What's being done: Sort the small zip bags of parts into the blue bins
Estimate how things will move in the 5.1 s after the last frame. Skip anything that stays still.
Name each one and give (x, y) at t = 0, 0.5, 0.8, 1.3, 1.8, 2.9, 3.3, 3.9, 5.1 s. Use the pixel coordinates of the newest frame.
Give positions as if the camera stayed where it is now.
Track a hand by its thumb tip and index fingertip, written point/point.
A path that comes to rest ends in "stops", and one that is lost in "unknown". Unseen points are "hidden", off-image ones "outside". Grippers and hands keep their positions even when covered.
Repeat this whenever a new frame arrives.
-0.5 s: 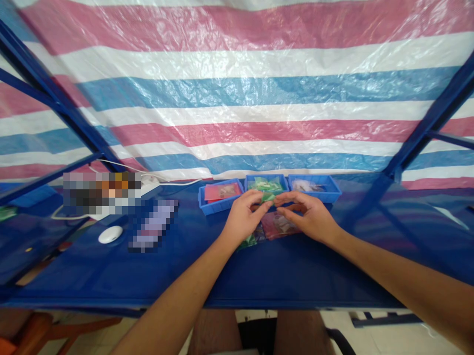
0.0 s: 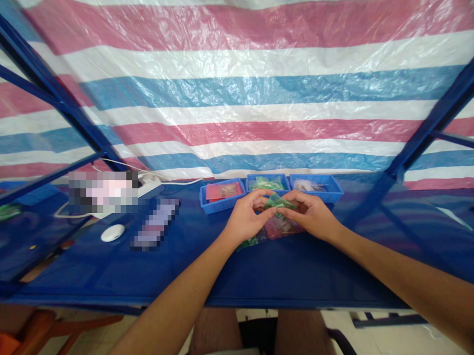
green zip bag of parts: (276, 202) (284, 199) (269, 203) (276, 203) (278, 198) (270, 184) stops
small clear zip bag of parts: (261, 235) (261, 235) (261, 235) (261, 235) (261, 235) (261, 235) (261, 235) (261, 235) (274, 207)
left hand: (280, 211)/(275, 196) (278, 208)/(276, 201) (279, 213)/(279, 201) (279, 211)/(274, 195) (284, 215)/(282, 201) (263, 196)/(251, 176) (264, 199)/(257, 179) (260, 194)/(257, 180) (276, 206)/(274, 196)
right hand: (280, 212)/(280, 207) (285, 202)/(291, 199) (283, 208)/(278, 203) (281, 210)/(280, 203) (282, 207)/(284, 200) (289, 193)/(286, 182) (284, 202)/(282, 184) (273, 252)/(260, 246) (282, 209)/(283, 202)

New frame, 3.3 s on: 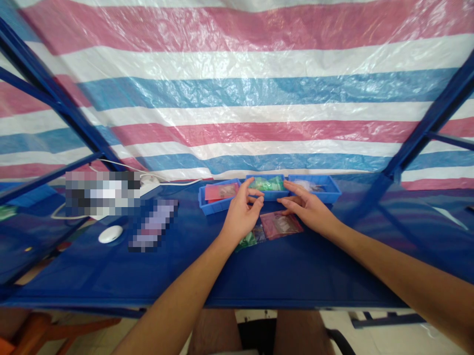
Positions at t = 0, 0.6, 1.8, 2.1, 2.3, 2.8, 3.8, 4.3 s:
small clear zip bag of parts: (258, 234) (259, 235) (272, 207) (273, 206) (277, 203) (272, 200) (272, 209) (273, 209)
left hand: (262, 199)/(255, 180) (259, 194)/(256, 181) (274, 206)/(273, 197) (272, 203)/(270, 193) (276, 208)/(271, 194) (276, 209)/(272, 196) (274, 217)/(276, 201) (275, 210)/(277, 198)
right hand: (283, 202)/(280, 184) (272, 252)/(259, 246) (281, 209)/(282, 202) (281, 210)/(281, 201) (281, 210)/(282, 200) (281, 210)/(280, 201) (279, 213)/(277, 205) (276, 216)/(275, 208)

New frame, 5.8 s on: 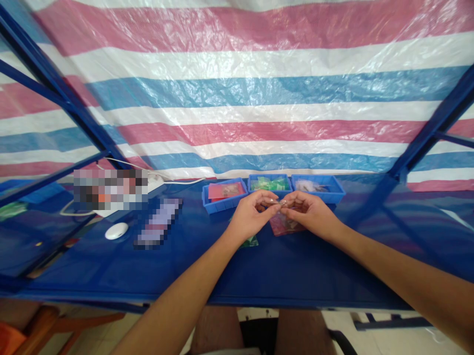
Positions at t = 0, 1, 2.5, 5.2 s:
small clear zip bag of parts: (279, 203) (279, 202) (280, 204) (309, 187)
left hand: (281, 208)/(278, 200) (278, 204)/(280, 200) (280, 207)/(275, 193) (268, 200)/(268, 190)
right hand: (283, 211)/(284, 206) (286, 202)/(283, 202) (288, 200)/(281, 205) unknown

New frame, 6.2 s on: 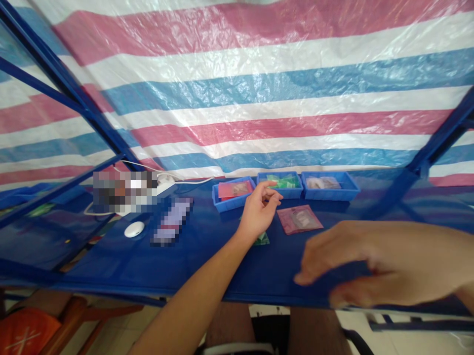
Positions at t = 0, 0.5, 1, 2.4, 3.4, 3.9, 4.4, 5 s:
green zip bag of parts: (262, 239) (266, 234) (269, 230) (296, 195) (296, 200) (285, 199) (292, 195) (286, 189)
left hand: (278, 196)/(277, 186) (276, 195)/(277, 187) (274, 194)/(274, 185) (290, 204)/(291, 193) (292, 206)/(285, 195) (290, 204)/(290, 201) (289, 202)/(280, 195) (289, 201)/(289, 197)
right hand: (324, 287)/(299, 268) (275, 270)/(254, 256) (284, 236)/(272, 236) (298, 199)/(305, 196) (296, 202)/(297, 199) (295, 204)/(293, 199) (297, 201)/(299, 199) (298, 200)/(301, 188)

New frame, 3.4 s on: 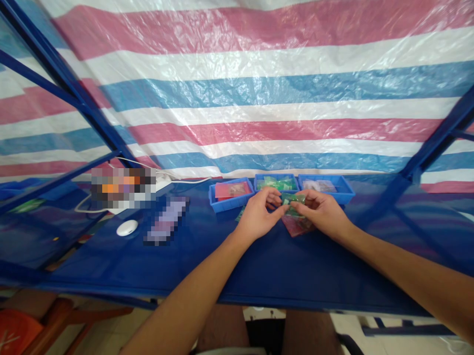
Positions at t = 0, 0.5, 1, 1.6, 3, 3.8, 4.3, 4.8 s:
green zip bag of parts: (293, 202) (282, 200) (288, 197) (283, 191) (280, 182) stops
red zip bag of parts: (298, 224) (298, 224) (298, 224) (298, 224) (298, 224) (296, 222) (293, 213) (287, 206)
left hand: (289, 208)/(282, 197) (287, 205)/(286, 203) (285, 204)/(276, 196) (285, 203)/(286, 199) (276, 203)/(277, 189) (285, 204)/(288, 200) (289, 206)/(289, 197) (273, 197)/(277, 201)
right hand: (292, 204)/(294, 201) (292, 206)/(290, 201) (294, 203)/(296, 201) (295, 202)/(297, 191) (290, 210)/(288, 207) (290, 233)/(286, 237) (299, 197)/(295, 194) (300, 199)/(291, 200)

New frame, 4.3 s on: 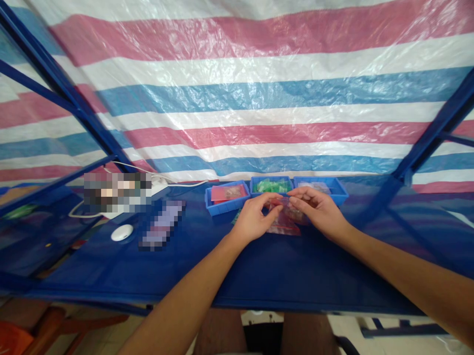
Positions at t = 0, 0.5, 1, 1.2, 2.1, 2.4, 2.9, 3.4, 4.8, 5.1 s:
red zip bag of parts: (284, 217) (278, 209) (276, 222) (280, 210) (281, 203) (280, 205) (280, 203) (282, 205) (282, 201) (282, 199)
left hand: (284, 209)/(283, 200) (268, 200)/(272, 204) (272, 206)/(276, 203) (272, 195)/(273, 191) (281, 206)/(280, 203) (279, 205)/(279, 203) (279, 204)/(276, 205) (277, 202)/(276, 201) (276, 198)/(279, 203) (272, 197)/(271, 192)
right hand: (293, 200)/(290, 197) (294, 202)/(286, 203) (284, 217)/(280, 204) (288, 207)/(286, 198) (290, 203)/(289, 202) (289, 203)/(290, 201) (289, 204)/(288, 199) (291, 202)/(290, 201) (291, 201)/(291, 190) (291, 201)/(292, 199)

